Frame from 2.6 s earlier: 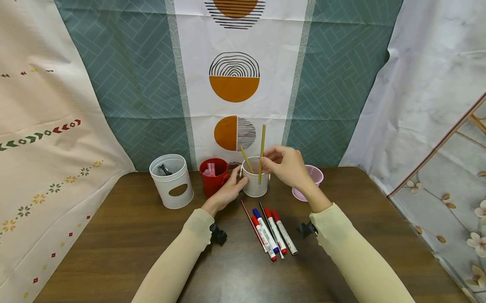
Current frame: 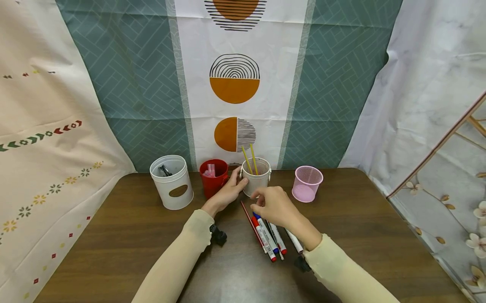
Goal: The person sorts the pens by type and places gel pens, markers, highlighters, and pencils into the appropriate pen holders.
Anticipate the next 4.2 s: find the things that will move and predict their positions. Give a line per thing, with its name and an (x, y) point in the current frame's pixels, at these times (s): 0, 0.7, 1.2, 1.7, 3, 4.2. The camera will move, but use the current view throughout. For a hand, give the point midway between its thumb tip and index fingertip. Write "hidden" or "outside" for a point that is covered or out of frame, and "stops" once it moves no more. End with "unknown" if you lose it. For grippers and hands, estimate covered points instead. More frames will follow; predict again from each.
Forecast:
red striped pencil: (254, 226) (252, 225) (249, 227) (252, 229) (267, 143) (251, 159)
right hand: (249, 204) (249, 228) (251, 234) (253, 236) (263, 152) (259, 165)

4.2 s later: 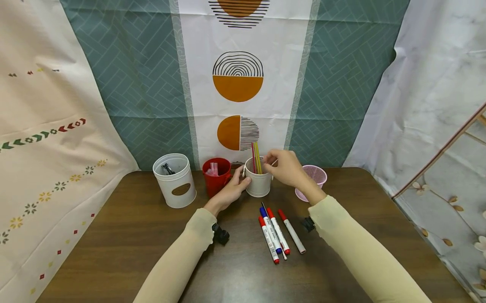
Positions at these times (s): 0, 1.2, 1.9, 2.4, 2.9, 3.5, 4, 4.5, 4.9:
black pencil: (273, 230) (273, 230) (274, 229) (273, 225) (271, 200) (269, 148) (263, 145) (260, 151) (257, 157)
right hand: (262, 165) (269, 223) (270, 225) (268, 220) (269, 198) (269, 150) (262, 144) (258, 154) (258, 157)

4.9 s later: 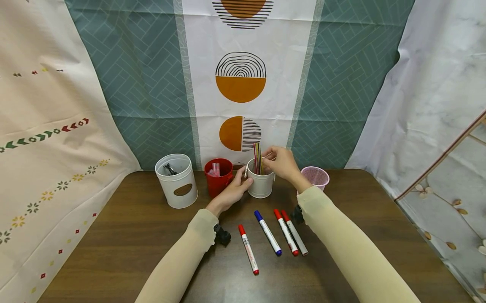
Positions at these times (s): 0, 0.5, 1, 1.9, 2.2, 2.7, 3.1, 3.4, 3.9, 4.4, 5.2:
white marker with red cap: (248, 249) (248, 249) (248, 249) (248, 249) (248, 249) (248, 249) (248, 249) (248, 249) (248, 249) (246, 232) (287, 174)
left hand: (249, 172) (248, 172) (249, 172) (246, 178) (243, 185) (242, 211) (236, 237) (238, 248) (244, 247) (247, 231) (286, 175)
right hand: (261, 158) (267, 154) (290, 156) (324, 166) (325, 169) (318, 178) (312, 184) stops

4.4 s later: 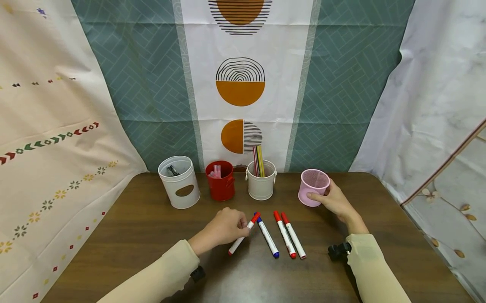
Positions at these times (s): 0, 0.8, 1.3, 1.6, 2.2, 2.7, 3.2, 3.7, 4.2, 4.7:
white marker with red cap: (244, 233) (285, 176) (299, 162) (304, 161) (304, 168) (304, 177) stops
left hand: (244, 232) (283, 177) (298, 162) (303, 162) (303, 168) (301, 167) (280, 181) (257, 213) (259, 227) (264, 230)

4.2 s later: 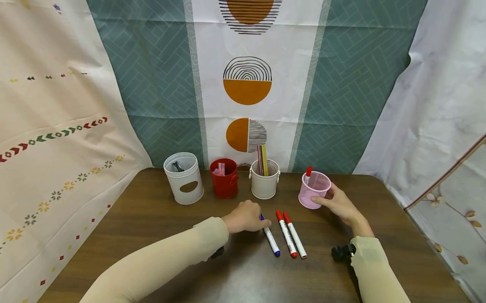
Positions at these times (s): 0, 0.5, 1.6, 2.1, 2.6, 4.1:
white marker with blue cap: (269, 234) (266, 233) (279, 201) (293, 180) (305, 169) (312, 172)
left hand: (261, 225) (266, 228) (282, 199) (294, 178) (305, 167) (314, 163)

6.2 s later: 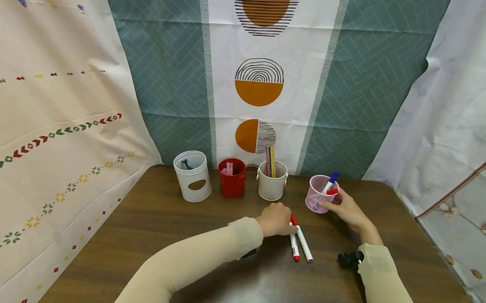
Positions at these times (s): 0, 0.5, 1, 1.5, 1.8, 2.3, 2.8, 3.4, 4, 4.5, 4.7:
white marker with red cap: (293, 238) (285, 236) (271, 224) (281, 211) (290, 199) (304, 181) (310, 165) (319, 164) (319, 170) (326, 189) (326, 189)
left hand: (288, 229) (285, 229) (273, 223) (281, 211) (290, 200) (303, 180) (309, 166) (319, 164) (319, 168) (311, 172) (306, 180)

